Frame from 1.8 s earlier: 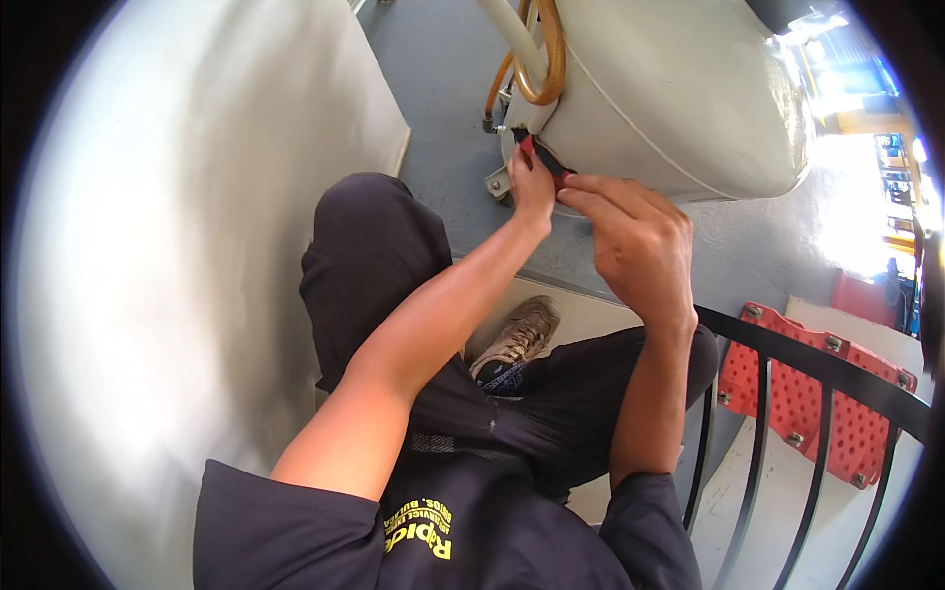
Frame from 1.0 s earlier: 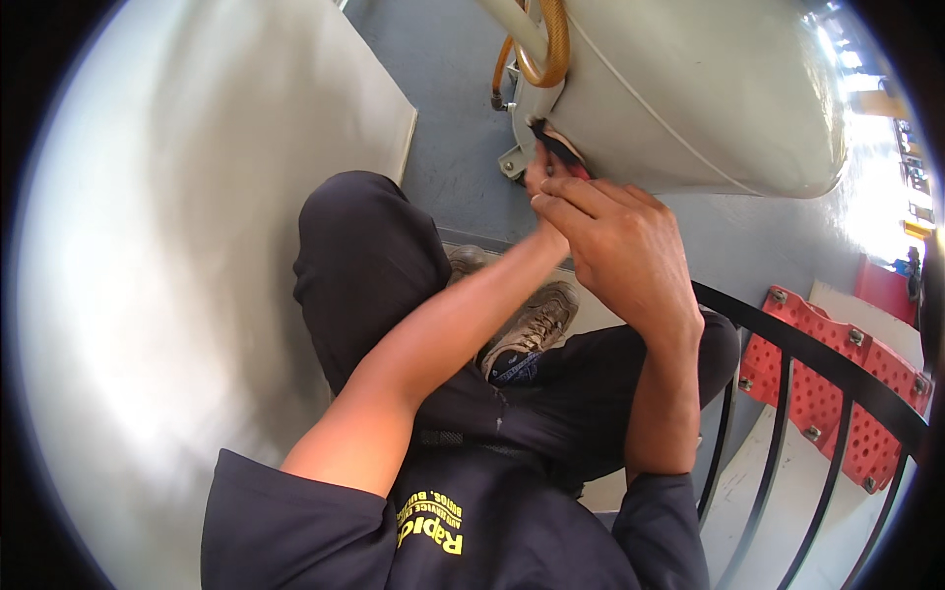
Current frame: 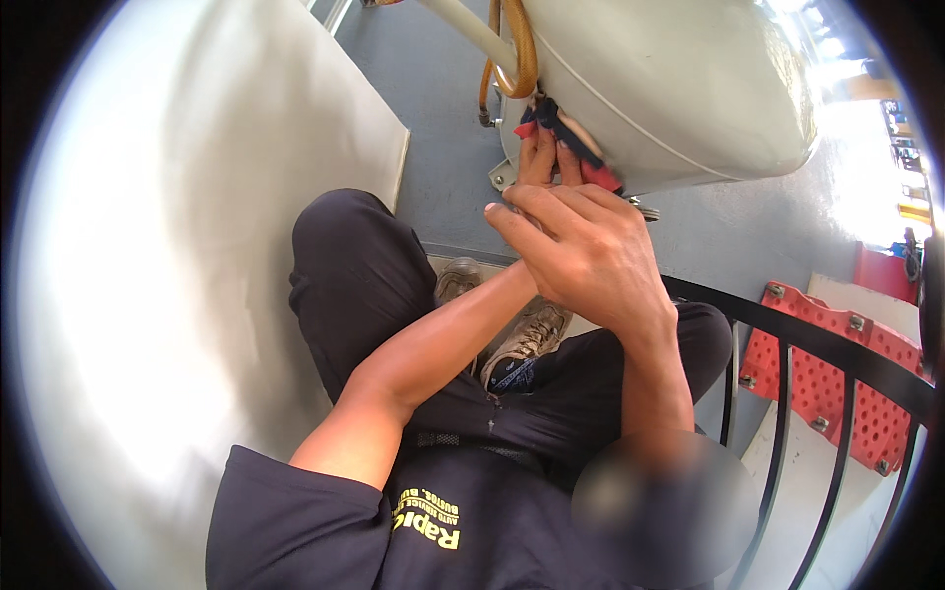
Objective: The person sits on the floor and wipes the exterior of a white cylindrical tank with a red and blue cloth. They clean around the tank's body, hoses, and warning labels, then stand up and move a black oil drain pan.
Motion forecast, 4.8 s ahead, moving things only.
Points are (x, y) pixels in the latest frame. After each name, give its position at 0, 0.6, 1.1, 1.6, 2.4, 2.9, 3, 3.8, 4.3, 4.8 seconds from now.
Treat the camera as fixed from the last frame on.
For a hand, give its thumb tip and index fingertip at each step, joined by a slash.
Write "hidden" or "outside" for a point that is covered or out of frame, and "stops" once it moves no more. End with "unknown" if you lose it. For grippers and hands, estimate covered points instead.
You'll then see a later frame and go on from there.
red and blue cloth: (570, 140) (637, 93) (650, 104) (596, 129) (530, 125) (532, 152) (533, 152) (546, 160) (537, 153) (524, 155)
left hand: (565, 167)/(548, 150) (611, 123)/(599, 79) (624, 120)/(614, 77) (589, 130)/(582, 103) (502, 109)/(512, 102) (512, 134)/(523, 127) (513, 133)/(526, 127) (537, 152)/(544, 156) (537, 161)/(523, 141) (509, 146)/(518, 148)
right hand: (536, 244)/(505, 213) (532, 261)/(503, 223) (518, 281)/(495, 249) (516, 277)/(498, 252) (483, 282)/(474, 268) (484, 282)/(477, 272) (487, 279)/(482, 267) (597, 230)/(593, 197) (584, 238)/(580, 209) (562, 249)/(558, 220)

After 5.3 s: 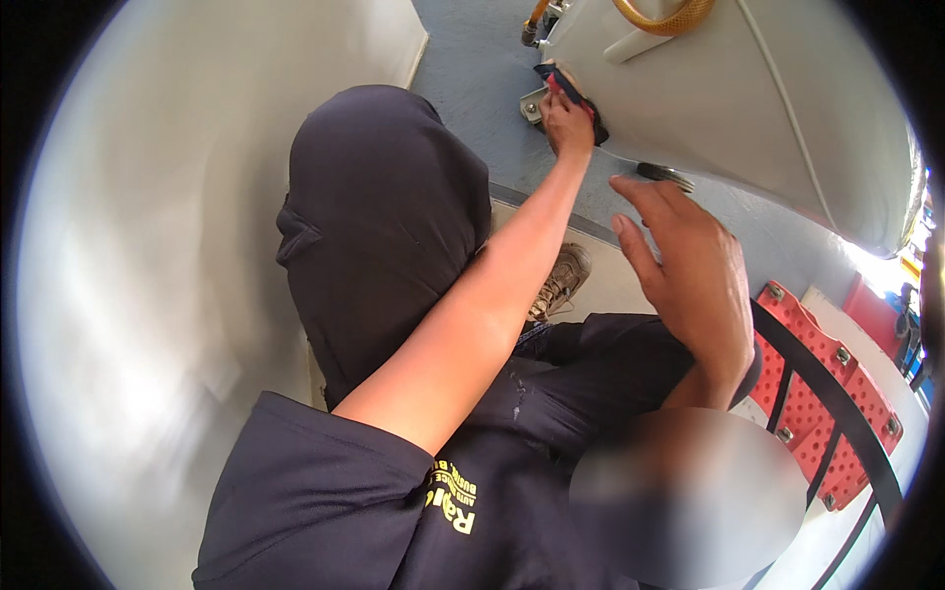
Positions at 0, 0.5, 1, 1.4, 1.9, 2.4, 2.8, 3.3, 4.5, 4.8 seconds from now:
red and blue cloth: (573, 97) (657, 116) hidden hidden hidden hidden hidden hidden (855, 224) (678, 152)
left hand: (560, 91)/(552, 86) (669, 137)/(625, 106) unknown
right hand: (627, 223)/(627, 187) (610, 258)/(605, 212) (687, 368)/(704, 331) unknown

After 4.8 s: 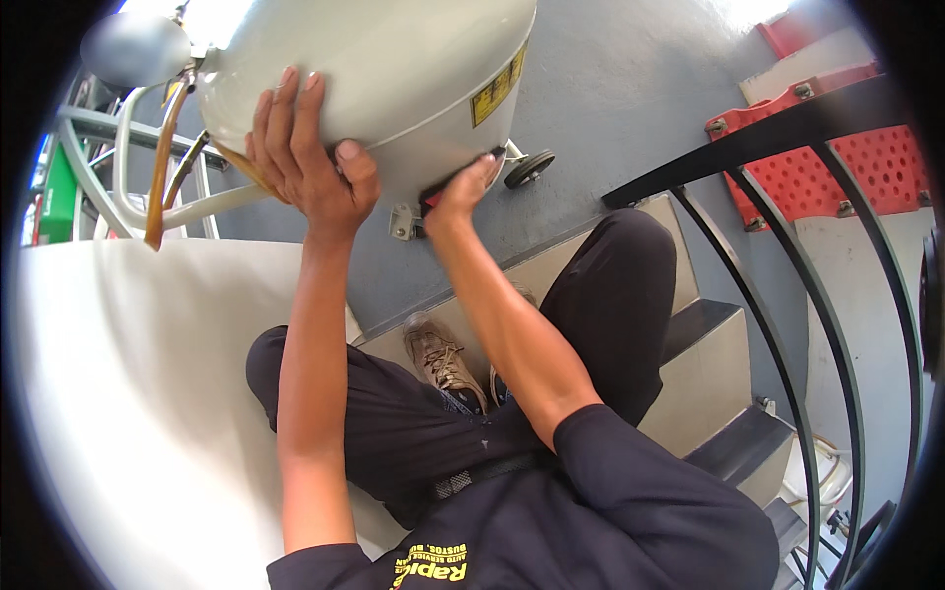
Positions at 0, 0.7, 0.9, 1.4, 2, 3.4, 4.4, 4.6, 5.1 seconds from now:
red and blue cloth: (455, 183) (502, 101) (498, 149) (485, 139) (453, 207) outside outside (330, 40) (315, 42)
left hand: (347, 136)/(318, 74) (341, 128)/(307, 67) (356, 117)/(322, 51) (344, 129)/(308, 67) (341, 141)/(299, 74) (377, 127)/(346, 88) (385, 124)/(365, 80) (369, 131)/(344, 90) (370, 131)/(342, 91)
right hand: (490, 153)/(489, 151) (504, 107)/(525, 85) (517, 138)/(523, 126) (504, 131)/(516, 110) (488, 185)/(466, 171) outside outside (325, 23)/outside (271, 32)/(280, 5)

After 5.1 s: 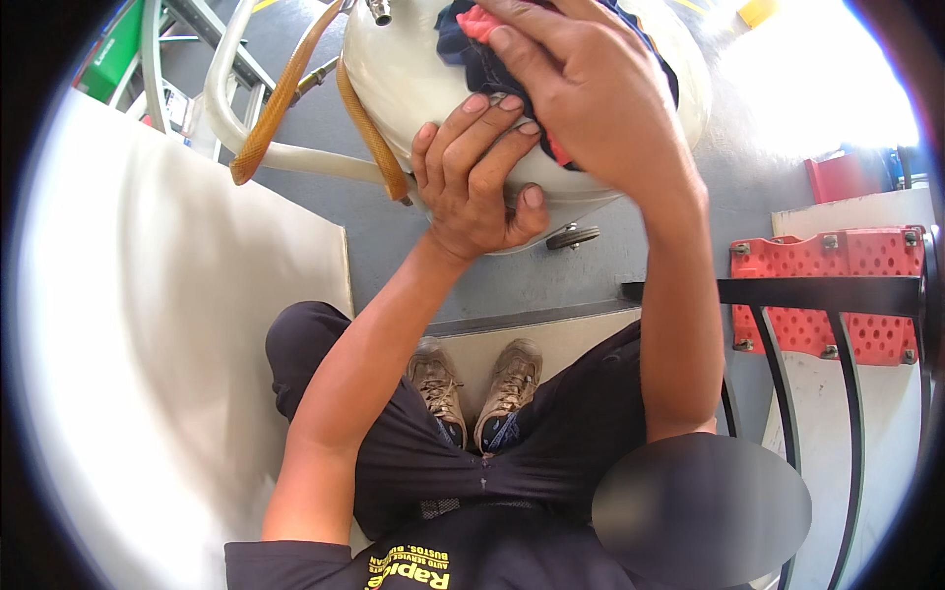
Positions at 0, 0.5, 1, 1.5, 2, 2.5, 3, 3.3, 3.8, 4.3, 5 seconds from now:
red and blue cloth: (539, 66) (608, 55) (642, 93) (672, 100) (637, 123) (599, 149) (594, 126) (711, 93) (643, 75) (606, 73) (639, 37)
right hand: (513, 26)/outside (606, 49)/(589, 18) (636, 101)/(626, 55) (685, 116)/(681, 65) (626, 153)/(650, 82) (578, 191)/(617, 112) (570, 153)/(582, 88) (712, 90)/(701, 61) (658, 55)/(647, 22) (624, 47)/(612, 6) (651, 24)/outside

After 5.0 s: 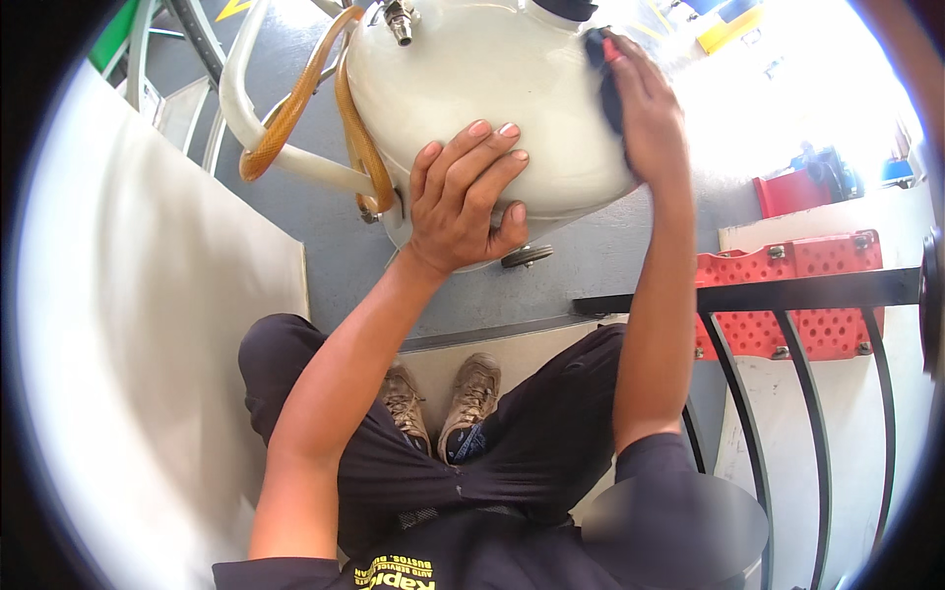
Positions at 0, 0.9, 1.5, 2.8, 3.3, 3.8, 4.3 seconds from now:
red and blue cloth: (608, 74) (581, 80) (510, 138) (559, 159) (654, 124) (629, 70) (618, 90)
left hand: (516, 200)/(522, 160) (515, 198)/(521, 157) (495, 232)/(468, 162) (576, 270)/(595, 215) (499, 180)/(494, 109) (495, 180)/(490, 111) (503, 185)/(499, 126)
right hand: (621, 63)/(613, 39) (596, 75)/(599, 44) (469, 134)/(462, 76) (509, 167)/(513, 106) (661, 97)/(657, 74) (639, 62)/(634, 49) (610, 81)/(610, 53)

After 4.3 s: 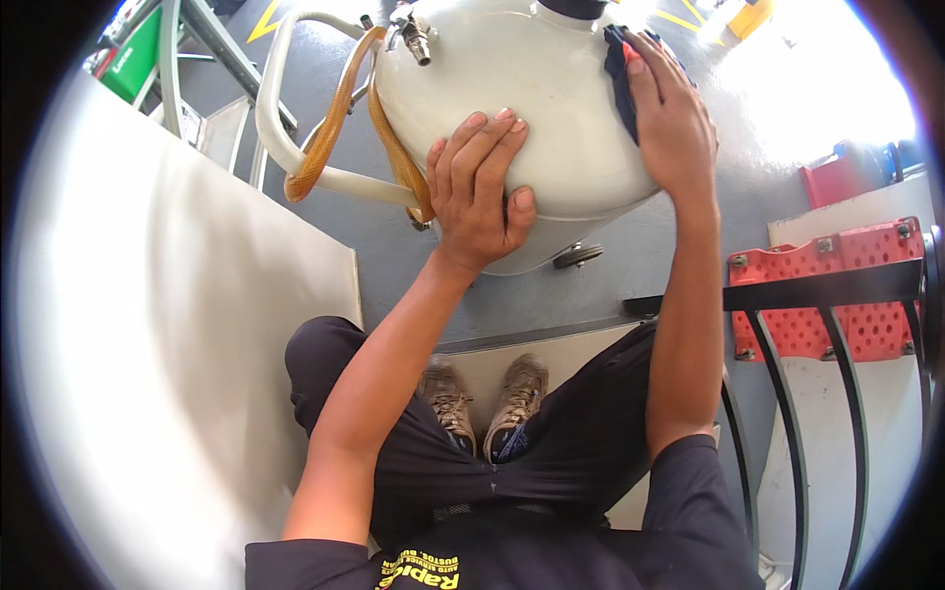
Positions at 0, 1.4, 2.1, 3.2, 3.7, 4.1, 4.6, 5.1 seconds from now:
red and blue cloth: (629, 77) (575, 237) (552, 234) (560, 240) (718, 179) (576, 137) (669, 155) (713, 326)
white cylindrical wheeled tank with handle and hoses: (524, 115) (524, 115) (524, 115) (524, 115) (524, 115) (524, 115) (558, 154) (621, 173)
left hand: (522, 184)/(512, 126) (512, 181)/(509, 121) (502, 170)/(495, 109) (512, 179)/(493, 100) (493, 176)/(488, 129) (258, 67)/(273, 44) (342, 98)/(339, 70) (354, 102)/(412, 97)
right hand: (618, 68)/(616, 40) (612, 213)/(606, 197) (579, 224)/(571, 208) (580, 231)/(570, 219) (724, 187)/(711, 158) (517, 135)/(512, 106) (639, 161)/(629, 140) (655, 282)/(688, 235)

